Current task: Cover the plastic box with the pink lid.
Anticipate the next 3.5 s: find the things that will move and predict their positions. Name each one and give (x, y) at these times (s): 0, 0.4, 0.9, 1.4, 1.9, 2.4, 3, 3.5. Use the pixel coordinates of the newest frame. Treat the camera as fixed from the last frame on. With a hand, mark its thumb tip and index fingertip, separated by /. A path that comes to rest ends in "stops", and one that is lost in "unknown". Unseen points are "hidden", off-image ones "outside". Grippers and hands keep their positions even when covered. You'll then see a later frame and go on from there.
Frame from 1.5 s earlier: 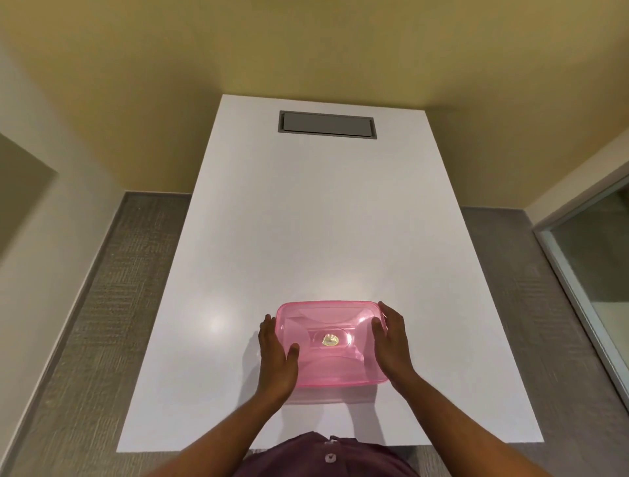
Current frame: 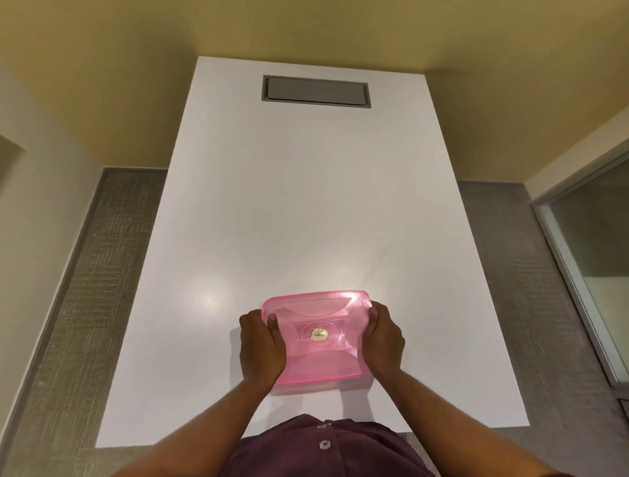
pink plastic box with lid: (318, 337) (319, 337) (319, 338) (319, 340) (318, 335) (318, 275) (315, 249) (316, 249)
left hand: (269, 316)/(265, 320) (271, 318)/(264, 320) (265, 325)/(264, 326) (255, 335)/(266, 348) (258, 322)/(266, 324) (261, 260)/(265, 267) (265, 235)/(266, 243) (279, 226)/(260, 216)
right hand: (378, 310)/(370, 306) (380, 311)/(372, 311) (377, 311)/(370, 315) (377, 312)/(370, 317) (371, 313)/(363, 314) (366, 262)/(364, 260) (360, 237)/(361, 238) (349, 227)/(370, 210)

